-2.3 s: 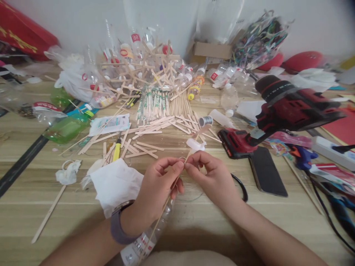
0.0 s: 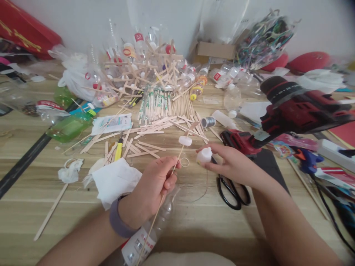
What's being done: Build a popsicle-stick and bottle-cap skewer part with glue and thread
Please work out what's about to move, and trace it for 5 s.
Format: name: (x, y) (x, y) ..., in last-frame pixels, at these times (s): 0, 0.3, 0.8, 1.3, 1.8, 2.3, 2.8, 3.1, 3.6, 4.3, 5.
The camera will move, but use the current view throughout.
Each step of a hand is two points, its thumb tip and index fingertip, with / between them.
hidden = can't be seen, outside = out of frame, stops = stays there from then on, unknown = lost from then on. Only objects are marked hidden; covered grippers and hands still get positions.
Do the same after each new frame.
glue bottle with yellow label: (206, 157) (214, 166) (225, 167) (226, 156) (227, 162) (218, 171) (222, 172) (225, 168) (225, 173) (220, 172) (238, 172)
wooden skewer with bottle cap and popsicle stick: (171, 176) (172, 177) (174, 178) (173, 176) (172, 177) (172, 177) (174, 177) (174, 176) (175, 178) stops
left hand: (178, 159)/(180, 168) (181, 160)/(179, 170) (181, 160)/(180, 171) (182, 160)/(181, 169) (181, 160)/(178, 168) (181, 161)/(179, 169) (182, 162)/(182, 170) (182, 161)/(181, 170) (183, 164)/(182, 172) (189, 165)/(184, 173) (184, 161)/(181, 170)
right hand: (200, 162)/(201, 158) (210, 175)/(200, 158) (216, 170)/(220, 162) (214, 159)/(219, 152) (215, 166)/(218, 155) (206, 175)/(209, 165) (210, 174)/(211, 166) (214, 171)/(215, 163) (213, 175)/(214, 167) (203, 180)/(205, 162) (215, 178)/(226, 159)

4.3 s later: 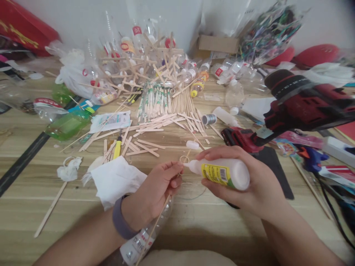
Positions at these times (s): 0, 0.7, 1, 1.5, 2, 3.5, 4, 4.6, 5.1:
glue bottle with yellow label: (220, 172) (240, 172) (229, 194) (224, 188) (223, 175) (229, 170) (226, 172) stops
right hand: (202, 179)/(205, 161) (214, 177)/(227, 158) (205, 192)/(210, 179) (204, 189)/(204, 174) (203, 181)/(209, 163) (206, 179)/(214, 157) (203, 183)/(210, 160) stops

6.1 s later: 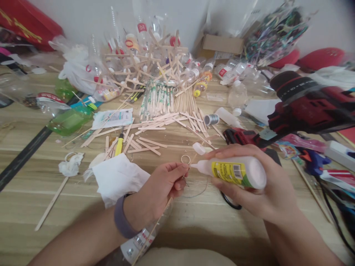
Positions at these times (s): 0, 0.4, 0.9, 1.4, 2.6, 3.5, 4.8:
glue bottle with yellow label: (232, 171) (235, 178) (232, 182) (231, 179) stops
left hand: (193, 165)/(186, 176) (192, 164)/(187, 175) (193, 165)/(189, 175) (192, 165)/(187, 173) (193, 166)/(187, 176) (193, 166)/(189, 176) (202, 166)/(191, 172)
right hand: (209, 181)/(216, 160) (210, 188)/(218, 163) (209, 191)/(214, 168) (209, 189)/(215, 165) (208, 188)/(214, 164) (212, 188)/(218, 163) (210, 185)/(216, 163)

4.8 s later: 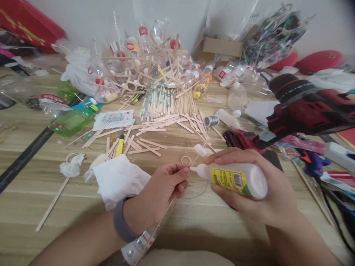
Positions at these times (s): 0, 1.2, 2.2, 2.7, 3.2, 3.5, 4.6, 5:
glue bottle with yellow label: (232, 178) (232, 177) (240, 172) (236, 176) (237, 173) (237, 174) (241, 175) (251, 177)
right hand: (210, 186)/(216, 164) (210, 186)/(217, 163) (215, 182)/(223, 159) (213, 184)/(219, 162) (215, 181)/(223, 161) (214, 184)/(221, 161) (216, 183)/(224, 161) (223, 184)/(232, 162)

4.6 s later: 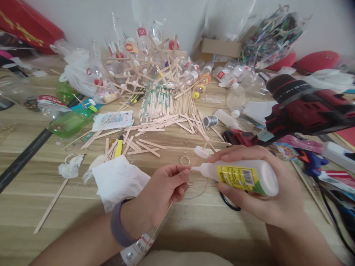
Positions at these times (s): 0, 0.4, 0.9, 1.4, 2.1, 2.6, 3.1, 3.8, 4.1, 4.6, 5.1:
glue bottle with yellow label: (239, 175) (249, 177) (250, 181) (242, 168) (237, 167) (233, 171) (235, 175) (245, 173) (240, 176) (239, 176) (244, 175)
left hand: (202, 171)/(193, 174) (198, 171)/(192, 175) (200, 173)/(193, 179) (191, 172)/(190, 169) (194, 175)/(192, 170) stops
right hand: (215, 184)/(222, 162) (221, 184)/(230, 163) (221, 188)/(230, 165) (217, 174)/(228, 155) (214, 175)/(221, 158) (212, 177)/(219, 160) (211, 183)/(218, 162) (219, 182)/(229, 160) (215, 186)/(222, 162) (214, 185)/(223, 163) (217, 185)/(226, 162)

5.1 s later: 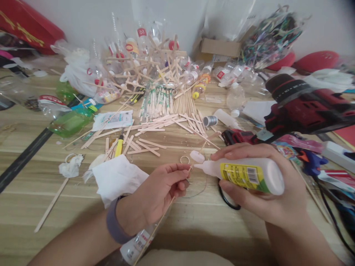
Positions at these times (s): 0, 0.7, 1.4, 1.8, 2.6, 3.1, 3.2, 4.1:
glue bottle with yellow label: (242, 173) (239, 173) (262, 158) (276, 134) (200, 143) (200, 146) stops
wooden skewer with bottle cap and popsicle stick: (179, 187) (178, 186) (176, 184) (170, 184) (169, 185) (168, 184) (169, 184) (175, 179)
left hand: (194, 173)/(190, 172) (194, 173)/(190, 168) (193, 165)/(186, 170) (186, 162)/(177, 165) (187, 160)/(178, 161) (187, 159)/(177, 160) (189, 160)/(179, 160) (195, 165)/(183, 163)
right hand: (216, 183)/(225, 160) (213, 182)/(222, 160) (258, 173)/(252, 145) (296, 127)/(257, 133) (191, 151)/(195, 141) (204, 158)/(202, 164) (196, 162)/(192, 168) (196, 149)/(191, 141)

